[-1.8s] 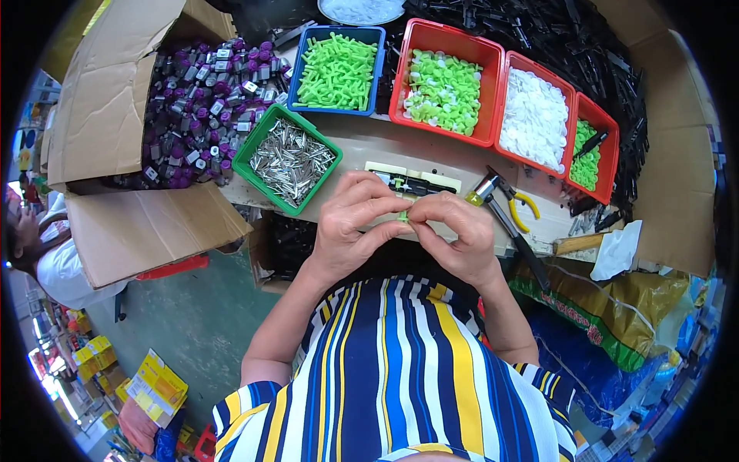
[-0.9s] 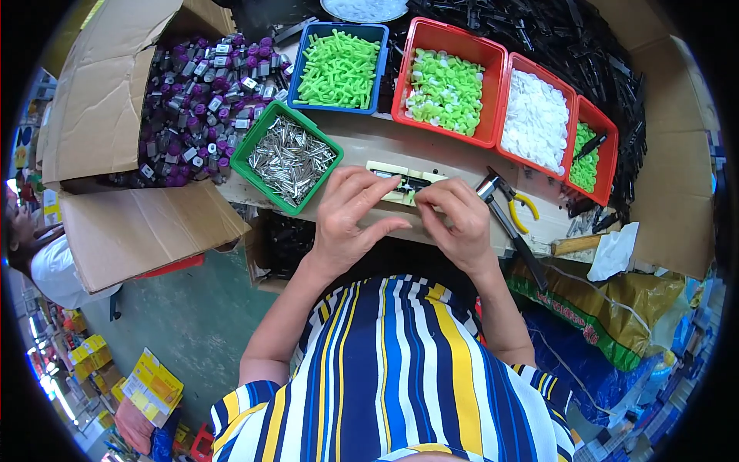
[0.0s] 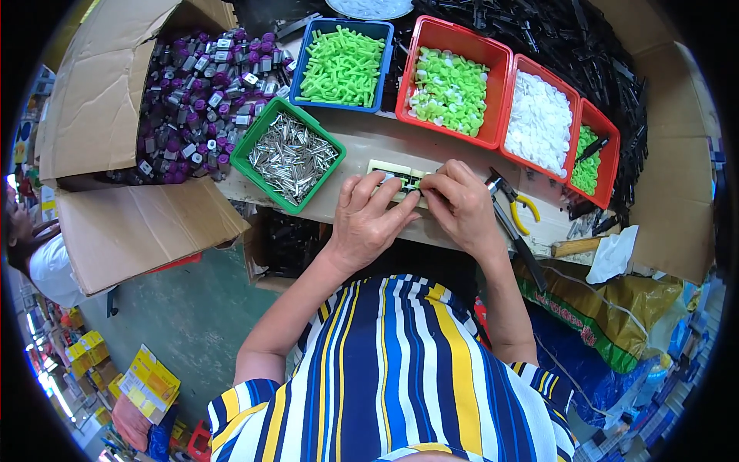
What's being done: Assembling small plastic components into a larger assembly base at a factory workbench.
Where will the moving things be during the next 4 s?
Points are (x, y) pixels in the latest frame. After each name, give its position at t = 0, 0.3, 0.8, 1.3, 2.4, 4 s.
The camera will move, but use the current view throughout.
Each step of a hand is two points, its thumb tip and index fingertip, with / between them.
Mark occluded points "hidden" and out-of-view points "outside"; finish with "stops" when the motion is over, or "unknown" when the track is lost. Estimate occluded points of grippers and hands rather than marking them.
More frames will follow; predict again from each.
left hand: (408, 217)/(413, 197) (410, 216)/(414, 196) (409, 215)/(413, 196) (410, 212)/(412, 194) (355, 167)/(357, 152) (313, 69)/(309, 67)
right hand: (429, 193)/(428, 185) (431, 190)/(428, 183) (435, 188)/(427, 174) (437, 202)/(425, 182) (564, 214)/(569, 198) (549, 207)/(557, 193)

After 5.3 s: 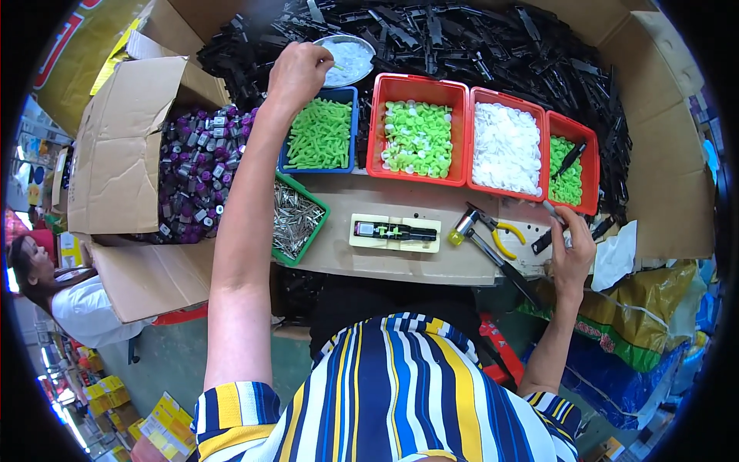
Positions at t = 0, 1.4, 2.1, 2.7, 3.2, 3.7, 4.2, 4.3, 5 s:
green plastic rod: hidden (401, 211) (397, 223) (395, 227) stops
gray plastic nozzle tube: (554, 213) (429, 217) (424, 228) (416, 233) stops
left hand: (327, 66)/(329, 62) (398, 215)/(402, 197) (392, 228)/(393, 217) (390, 231)/(392, 219) (384, 246)/(388, 232) (391, 252)/(396, 238) stops
right hand: (556, 220)/(561, 208) (442, 228)/(444, 214) (435, 235)/(433, 222) (428, 250)/(430, 223) (439, 246)/(439, 226) (433, 246)/(433, 224) (436, 249)/(438, 228) (436, 246)/(437, 229) (436, 246)/(432, 232)

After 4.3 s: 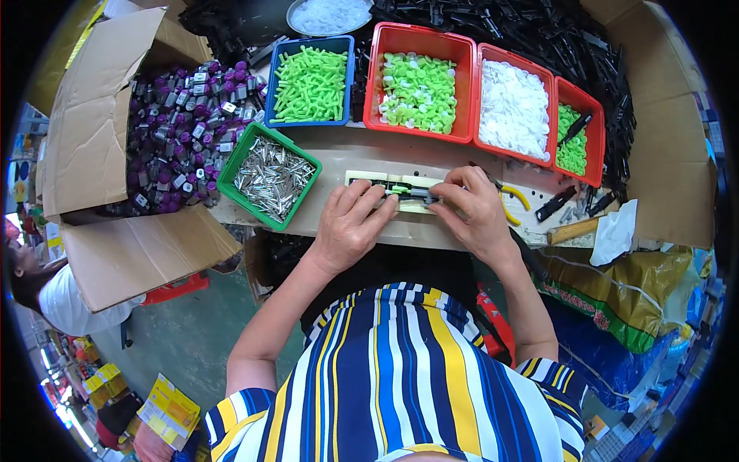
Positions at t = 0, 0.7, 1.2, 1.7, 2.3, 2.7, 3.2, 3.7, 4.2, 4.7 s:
black plastic cover: (575, 128) (575, 128) (575, 128) (573, 125) (560, 130) (412, 241) (406, 198) (388, 189) (392, 190) (397, 188)
yellow-tipped mallet: (525, 252) (525, 252) (525, 252) (525, 252) (525, 252) (525, 252) (525, 252) (513, 239) (502, 227) (492, 217)
left hand: (387, 214)/(393, 199) (389, 217)/(395, 200) (378, 217)/(383, 204) (380, 218)/(388, 207) (398, 212)/(404, 189) (394, 224)/(393, 213) (354, 220)/(345, 202) (345, 224)/(336, 207) (383, 216)/(385, 195) (391, 207)/(397, 190)
right hand: (437, 208)/(438, 190) (436, 208)/(433, 193) (557, 170)/(560, 160) (568, 117)/(579, 130) (565, 130)/(562, 132) (429, 252)/(427, 226) (425, 221)/(426, 194) (409, 204)/(406, 180) (410, 204)/(407, 180) (501, 238)/(510, 225)

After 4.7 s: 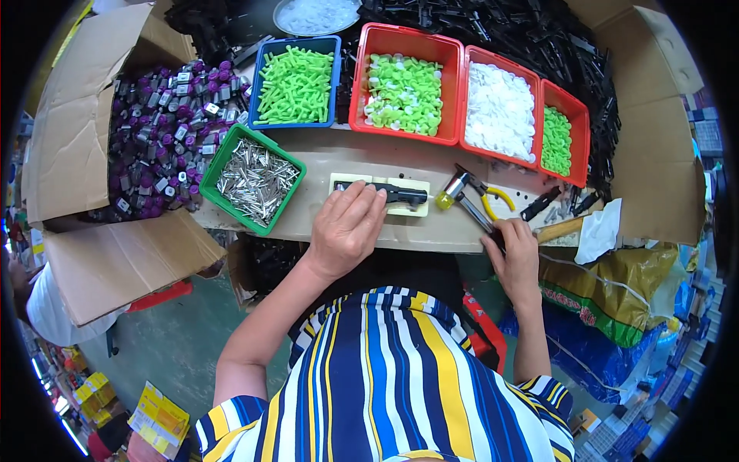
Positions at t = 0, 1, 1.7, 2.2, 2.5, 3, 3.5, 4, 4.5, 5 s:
yellow-tipped mallet: (479, 218) (445, 223) (409, 204) (408, 201) (454, 204) (434, 219) (448, 225) (474, 223) (469, 211) (482, 220)
left hand: (378, 210)/(384, 192) (382, 213)/(384, 194) (388, 225)/(391, 201) (380, 228)/(383, 202) (360, 220)/(361, 197) (359, 219)/(364, 198) (384, 217)/(383, 194) (381, 215)/(384, 193) (381, 214)/(385, 192) (382, 204)/(389, 179)
right hand: (488, 239)/(496, 226) (458, 236)/(466, 233) (439, 207)/(444, 202) (440, 205)/(438, 199) (455, 207)/(464, 202) (457, 223)/(461, 223) (469, 226)/(474, 227) (480, 227)/(490, 228) (476, 216)/(485, 215) (478, 221)/(492, 214)

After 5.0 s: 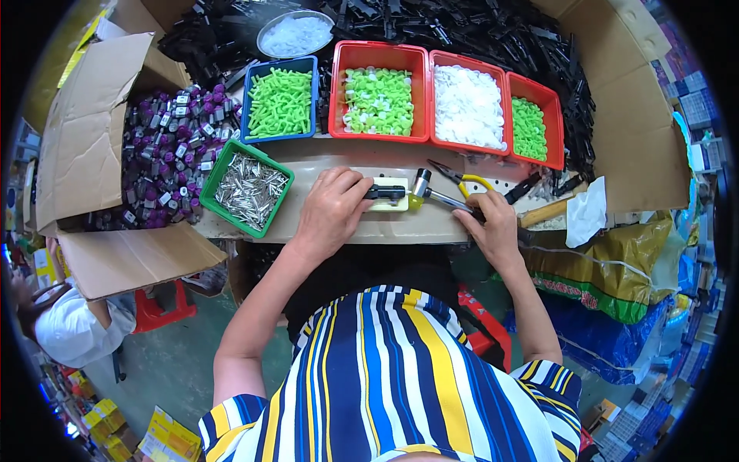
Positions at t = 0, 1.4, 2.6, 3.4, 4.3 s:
black plastic assembly base with motor: (375, 194) (371, 212) (364, 218) (355, 221) (355, 221)
gray plastic nozzle tube: hidden (392, 191) (375, 202) (378, 215) (374, 218)
black plastic cover: (375, 191) (377, 208) (371, 218) (359, 222) (358, 221)
yellow-tipped mallet: (456, 206) (429, 187) stops
yellow-handled pliers: (461, 180) (452, 180) (434, 205) (422, 218) (418, 215)
left hand: (366, 204)/(370, 180) (372, 215)/(382, 187) (363, 219)/(382, 199) (378, 235)/(379, 210) (377, 232)/(375, 205)
right hand: (460, 213)/(473, 205) (462, 202)/(467, 189) (428, 223)/(420, 226) (433, 230)/(433, 217) (436, 234)/(416, 195)

